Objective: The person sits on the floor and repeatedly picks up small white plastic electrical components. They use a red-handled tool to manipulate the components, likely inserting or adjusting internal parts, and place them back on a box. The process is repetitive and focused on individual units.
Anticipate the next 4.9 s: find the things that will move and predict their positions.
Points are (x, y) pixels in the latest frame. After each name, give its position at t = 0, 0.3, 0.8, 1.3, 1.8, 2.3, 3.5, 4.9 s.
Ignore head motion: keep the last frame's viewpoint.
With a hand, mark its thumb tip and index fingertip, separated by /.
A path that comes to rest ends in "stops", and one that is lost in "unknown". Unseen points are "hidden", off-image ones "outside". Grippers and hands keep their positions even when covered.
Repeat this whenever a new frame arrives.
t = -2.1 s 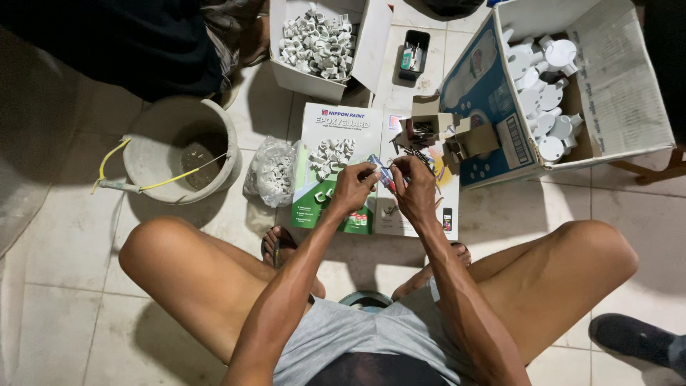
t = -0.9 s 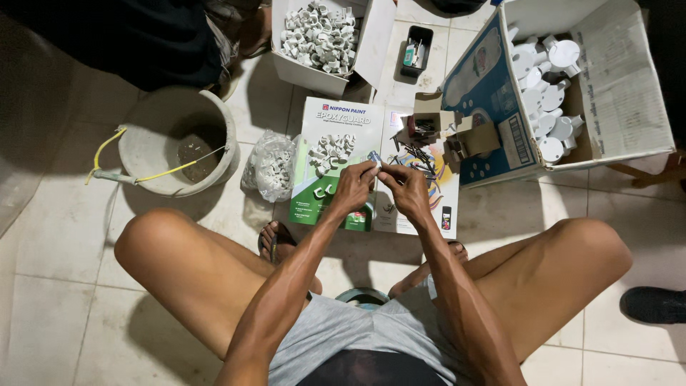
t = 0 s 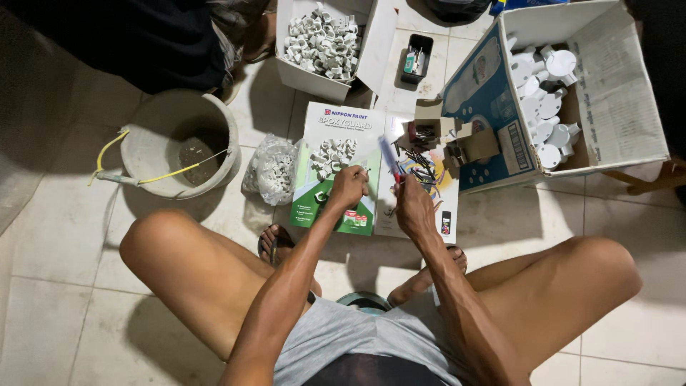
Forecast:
screwdriver with blue and red handle: (396, 172) (386, 179) (385, 181) (399, 176) (389, 174) (390, 178) (391, 171) (396, 166)
right hand: (396, 187)/(399, 183) (393, 198)/(393, 190) (389, 199)/(391, 196) (396, 194)/(395, 185) (390, 197)/(388, 197) (394, 199)/(395, 202) (395, 194)/(395, 196) (398, 190)/(397, 193)

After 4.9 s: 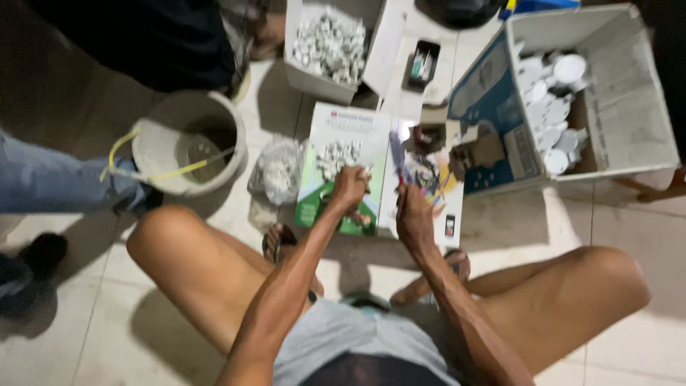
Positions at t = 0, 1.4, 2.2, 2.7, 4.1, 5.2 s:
screwdriver with blue and red handle: (400, 168) (388, 188) stops
white plastic cable clip: (366, 173) (378, 179) (358, 84) hidden hidden hidden
white plastic cable clip: hidden hidden hidden hidden (366, 185) (389, 177)
small dark nail: hidden hidden hidden hidden (417, 183) (396, 174)
left hand: (366, 175)/(370, 185) (377, 179)/(379, 184) (335, 196)/(336, 194) (364, 194)/(357, 193) (375, 189)/(372, 189) (390, 176)/(392, 178)
right hand: (401, 193)/(400, 195) (390, 173)/(391, 174) (364, 81)/(369, 76) (435, 170)/(436, 166) (416, 187)/(417, 178) (403, 173)/(398, 168)

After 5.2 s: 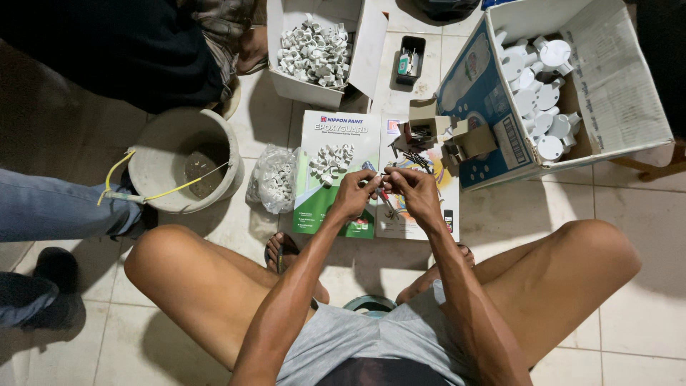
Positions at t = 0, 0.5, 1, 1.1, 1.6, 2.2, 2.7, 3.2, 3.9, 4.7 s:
screwdriver with blue and red handle: (381, 192) (381, 192) (381, 192) (381, 192) (381, 192) (381, 192) (381, 192) (393, 177) (390, 179) (395, 173)
white plastic cable clip: (381, 178) (379, 177) (380, 176) (380, 176) (383, 175) (381, 179) (372, 184) (363, 178) stops
small dark nail: (386, 175) (385, 172) (385, 172) (385, 171) (385, 174) (384, 178) (374, 174) stops
left hand: (381, 177)/(383, 179) (382, 176)/(384, 178) (381, 176)/(384, 177) (381, 176)/(384, 177) (383, 181)/(386, 180) (379, 183)/(383, 186) (371, 179)/(379, 186) (362, 178)/(369, 182) stops
right hand: (393, 173)/(388, 168) (392, 174)/(388, 167) (395, 172)/(391, 165) (393, 172)/(391, 166) (383, 183)/(385, 168) (380, 188)/(383, 174) (379, 189)/(390, 177) (392, 189)/(394, 180) (394, 190)/(392, 184) (395, 187)/(397, 176)

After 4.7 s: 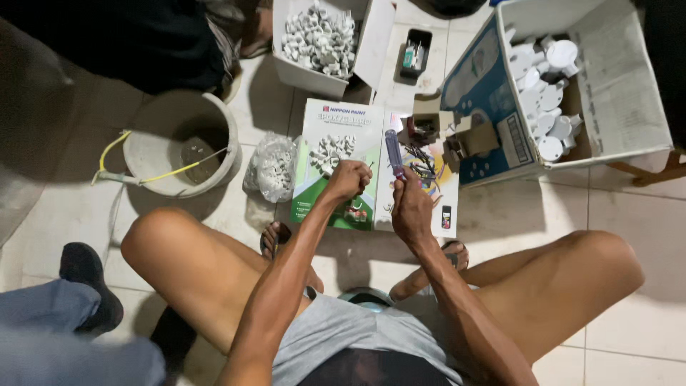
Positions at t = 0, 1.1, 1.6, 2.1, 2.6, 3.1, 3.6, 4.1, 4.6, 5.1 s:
white plastic cable clip: (368, 169) (368, 170) (369, 168) (357, 161) (357, 161) (381, 173) (382, 169) (378, 182) (364, 182) hidden
small dark nail: (372, 164) (373, 165) (373, 162) (355, 154) (358, 155) hidden hidden hidden hidden hidden
left hand: (367, 172)/(370, 179) (363, 173)/(369, 178) (369, 168)/(371, 176) (356, 156)/(362, 165) (350, 157)/(352, 166) (382, 175)/(387, 181) (380, 169)/(386, 178) (376, 188)/(378, 187) (364, 185)/(353, 178) (353, 209)/(353, 202)
right hand: (397, 181)/(399, 170) (388, 188)/(393, 178) (394, 179)/(395, 168) (400, 185)/(405, 185) (398, 189)/(404, 181) (385, 172)/(385, 165) (386, 174)/(383, 165) (375, 182)/(380, 174) (363, 178)/(365, 173) (353, 79)/(362, 77)

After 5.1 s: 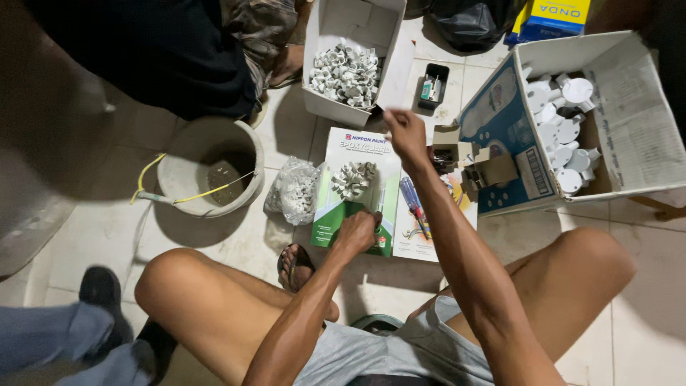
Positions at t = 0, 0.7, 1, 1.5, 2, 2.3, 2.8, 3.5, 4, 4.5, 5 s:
white plastic cable clip: hidden (382, 207) (382, 198) (384, 203) (399, 204) (401, 205) (400, 208) (397, 205) (389, 195) stops
small dark nail: hidden hidden hidden hidden (408, 201) (407, 203) hidden hidden (392, 190) stops
left hand: (374, 234)/(374, 227) (391, 208)/(384, 208) (390, 204)/(389, 197) (396, 204)/(391, 202) (403, 205)/(402, 208) (402, 207)/(402, 209) (399, 207)/(405, 213) (392, 203)/(399, 210) (389, 196)/(395, 201) stops
right hand: (381, 112)/(389, 110) (430, 208)/(433, 203) (435, 210)/(437, 205) (441, 202)/(441, 202) (411, 203)/(410, 201) (410, 205)/(409, 203) (405, 208)/(407, 195) (408, 204)/(415, 198) (417, 209)/(420, 203) (406, 217)/(406, 207) (415, 211)/(414, 198)

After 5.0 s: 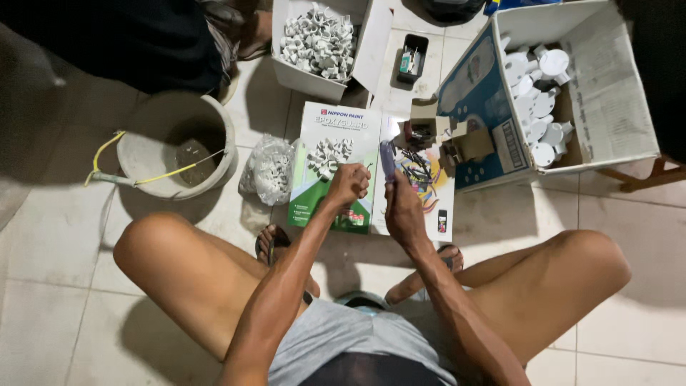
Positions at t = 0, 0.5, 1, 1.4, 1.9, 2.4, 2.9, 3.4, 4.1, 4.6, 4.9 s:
white plastic cable clip: (366, 170) (365, 171) (364, 172) (365, 170) (366, 165) (364, 168) (365, 163) (380, 166) (382, 180) (366, 172) hidden
left hand: (366, 170)/(370, 180) (364, 175)/(369, 181) (365, 172)/(370, 180) (365, 170)/(370, 177) (365, 164)/(369, 173) (365, 166)/(369, 176) (365, 165)/(368, 177) (364, 174)/(383, 161) (377, 188)/(380, 176) (320, 171)/(315, 166) (330, 180)/(322, 171)
right hand: (390, 186)/(389, 174) (388, 188)/(388, 176) (383, 189)/(385, 180) (388, 187)/(385, 176) (392, 187)/(391, 175) (390, 190)/(387, 180) (394, 182)/(391, 177) (392, 192)/(398, 186) (385, 184)/(386, 183) (364, 172)/(367, 175) (358, 102)/(365, 96)

